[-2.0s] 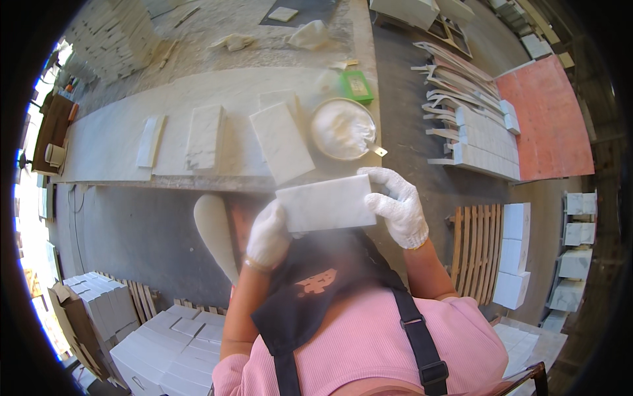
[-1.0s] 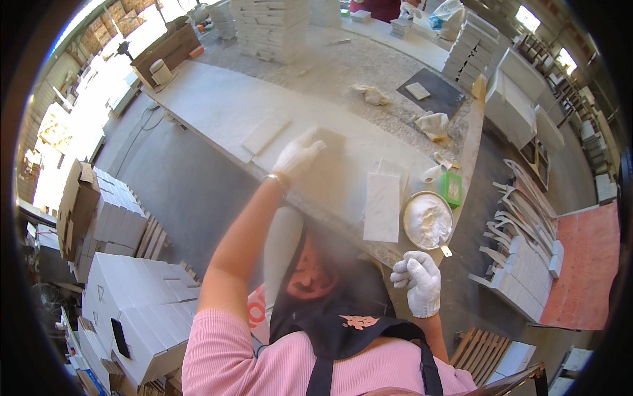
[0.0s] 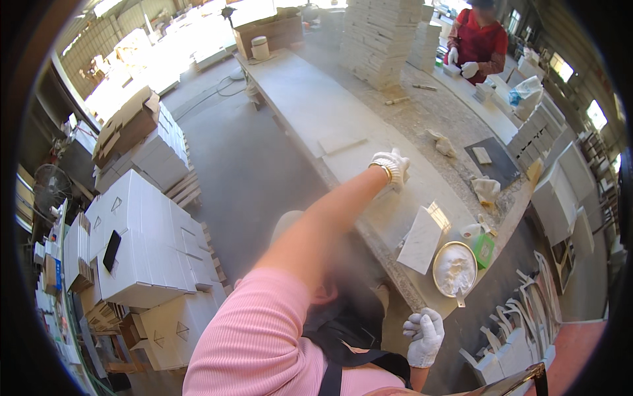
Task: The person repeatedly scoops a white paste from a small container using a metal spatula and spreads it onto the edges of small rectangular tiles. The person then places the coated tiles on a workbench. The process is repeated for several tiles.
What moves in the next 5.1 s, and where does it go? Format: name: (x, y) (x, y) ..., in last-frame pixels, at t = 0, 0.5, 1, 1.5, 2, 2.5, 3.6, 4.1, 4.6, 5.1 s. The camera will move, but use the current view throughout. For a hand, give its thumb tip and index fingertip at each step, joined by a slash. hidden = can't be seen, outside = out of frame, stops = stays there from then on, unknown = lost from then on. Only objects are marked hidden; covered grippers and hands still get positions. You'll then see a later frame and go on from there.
white marble tile: (419, 241) (419, 241) (419, 241) (427, 237) (417, 252) stops
flat metal spatula: (460, 297) (460, 297) (460, 297) (460, 297) (460, 297) (460, 297) (459, 299) (465, 292) (456, 284) (458, 278)
left hand: (398, 192)/(403, 166) (396, 192)/(398, 171) (410, 195)/(416, 167) (409, 276)/(425, 260) (384, 256)/(392, 259) (387, 251)/(400, 264) (396, 265)/(402, 257) (392, 263)/(397, 261) (388, 268)/(391, 265) (388, 269)/(392, 265)
right hand: (427, 316)/(425, 310) (433, 327)/(431, 321) (428, 316)/(429, 307) (423, 273)/(423, 265) (415, 280)/(422, 269) (421, 280)/(423, 271) (455, 300)/(463, 301) (469, 303)/(472, 298) (459, 295)/(461, 288) (464, 289)/(464, 284)

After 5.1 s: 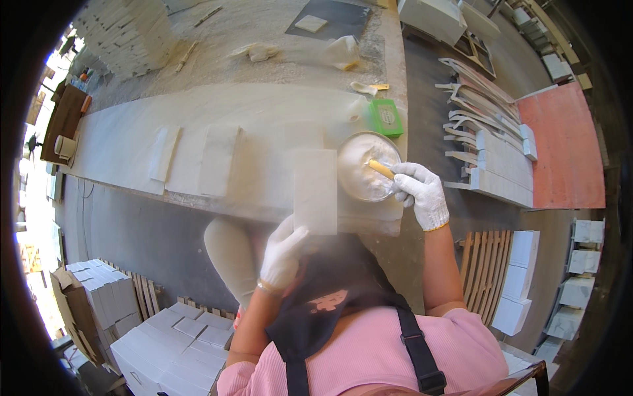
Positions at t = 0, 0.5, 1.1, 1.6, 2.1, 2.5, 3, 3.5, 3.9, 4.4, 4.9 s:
white marble tile: (315, 191) (320, 189) (322, 189) (322, 189) (322, 189) (321, 189) (321, 189) (321, 189) (321, 189) (317, 187) (299, 186)
flat metal spatula: (382, 169) (330, 161) (329, 157) (323, 165) (319, 162) (320, 162) (324, 168) (320, 162) (324, 168) (370, 164) (386, 172)
left hand: (305, 227)/(308, 212) (310, 224)/(316, 211) (313, 219)/(319, 205) (314, 218)/(319, 206) (313, 219)/(318, 207) (312, 219)/(318, 208) (312, 220)/(317, 206) (312, 220)/(317, 208) (311, 220)/(316, 208) (307, 219)/(312, 213) (285, 219)/(287, 210)
right hand: (397, 175)/(393, 168) (348, 171)/(347, 166) (344, 171)/(338, 154) (340, 177)/(333, 163) (341, 179)/(336, 164) (337, 178)/(328, 164) (344, 186)/(339, 170) (340, 178)/(334, 162) (342, 184)/(333, 169) (383, 185)/(381, 162) (392, 181)/(391, 170)

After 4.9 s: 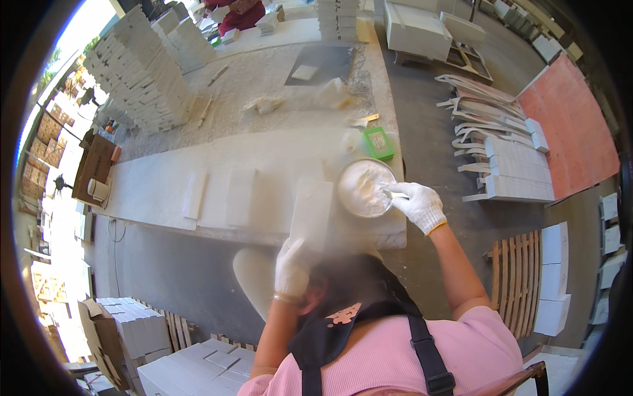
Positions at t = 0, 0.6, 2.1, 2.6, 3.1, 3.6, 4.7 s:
white marble tile: (312, 215) (309, 221) (326, 210) (326, 213) (321, 207) (323, 213) (323, 216)
small white glue bottle: (349, 143) (351, 143) (354, 188) (354, 189) (362, 190) (354, 188) (333, 189)
left hand: (302, 244)/(304, 236) (306, 249)/(312, 245) (318, 239)/(323, 229) (319, 242)/(324, 231) (315, 228)/(319, 217) (318, 237)/(327, 226) (318, 241)/(323, 232)
right hand: (394, 199)/(392, 190) (353, 155)/(347, 136) (364, 189)/(358, 176) (362, 186)/(359, 177) (367, 190)/(364, 168) (357, 196)/(354, 178) (341, 200)/(339, 184)

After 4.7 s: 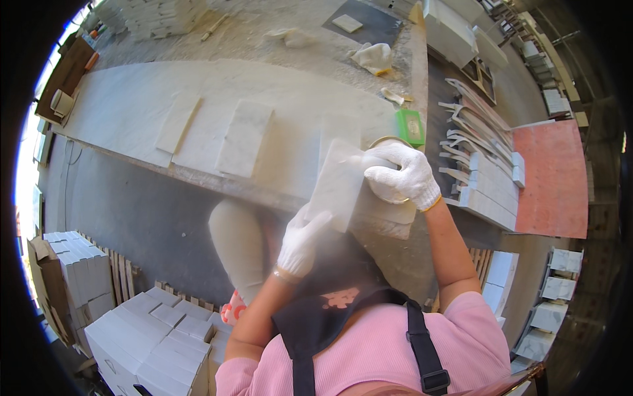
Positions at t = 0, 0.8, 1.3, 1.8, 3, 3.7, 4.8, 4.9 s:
white marble tile: (337, 185) (338, 185) (338, 184) (339, 185) (329, 186) (356, 191) (372, 180) (372, 181)
flat metal spatula: hidden hidden hidden hidden (410, 178) (400, 171) (414, 163) (414, 164)
small white glue bottle: (372, 163) (370, 162) (370, 161) (370, 162) (374, 116) stops
left hand: (328, 214)/(330, 202) (328, 214)/(329, 203) (327, 214)/(329, 203) (329, 214)/(329, 202) (316, 214)/(317, 203) (344, 218)/(342, 202) (366, 209)/(354, 193) (366, 209)/(354, 190)
right hand: (370, 176)/(369, 157) (371, 172)/(368, 156) (370, 171)/(367, 156) (371, 171)/(366, 156) (371, 121)/(371, 116) (414, 176)/(412, 168) (429, 176)/(434, 162) (428, 178)/(434, 164)

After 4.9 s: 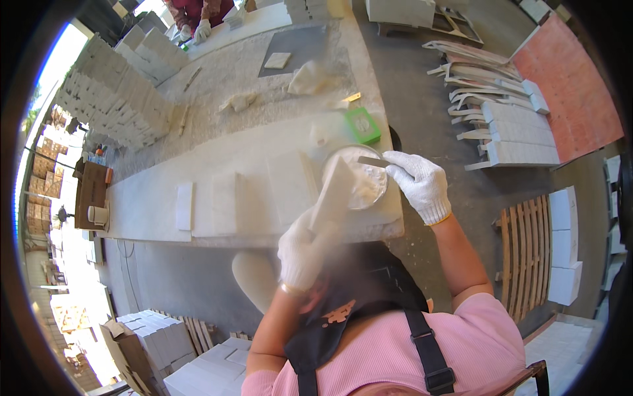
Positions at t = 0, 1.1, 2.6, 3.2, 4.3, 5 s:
white marble tile: (332, 198) (310, 190) (314, 193) (309, 190) (297, 190) (298, 188)
flat metal spatula: (373, 161) (336, 179) (315, 186) (329, 224) (315, 188) (374, 190)
left hand: (331, 226)/(321, 212) (287, 170)/(274, 149) (298, 169)/(292, 151) (297, 170)/(291, 150) (318, 238)/(317, 227) (320, 229)/(329, 206)
right hand: (390, 168)/(388, 153) (356, 180)/(350, 168) (337, 183)/(328, 177) (350, 221)/(339, 213) (337, 189)/(329, 181) (395, 192)/(385, 182)

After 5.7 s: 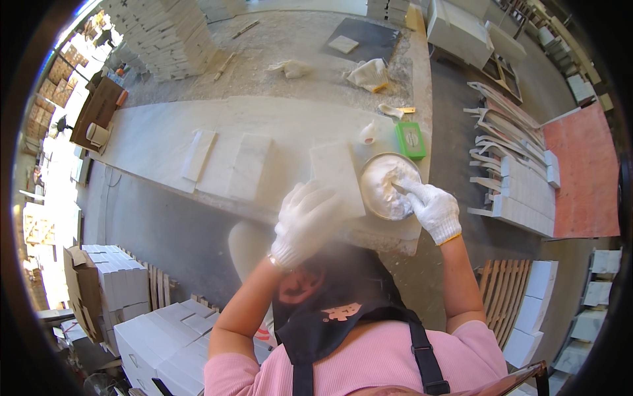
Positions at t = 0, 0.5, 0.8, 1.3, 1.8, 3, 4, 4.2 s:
small whitish scrap of cloth: (390, 110) (390, 110) (390, 110) (390, 110) (399, 112) (352, 195) (359, 180) (386, 137)
left hand: (337, 218)/(342, 199) (365, 193)/(344, 144) (341, 191)/(324, 153) (324, 212)/(298, 184) (327, 220)/(307, 186) (346, 221)/(322, 183) stops
right hand: (410, 198)/(403, 184) (417, 194)/(423, 177) (360, 204)/(369, 184) (352, 201)/(350, 191) (409, 121)/(410, 114) (354, 197)/(358, 186) (365, 181)/(372, 176) (393, 141)/(396, 138)

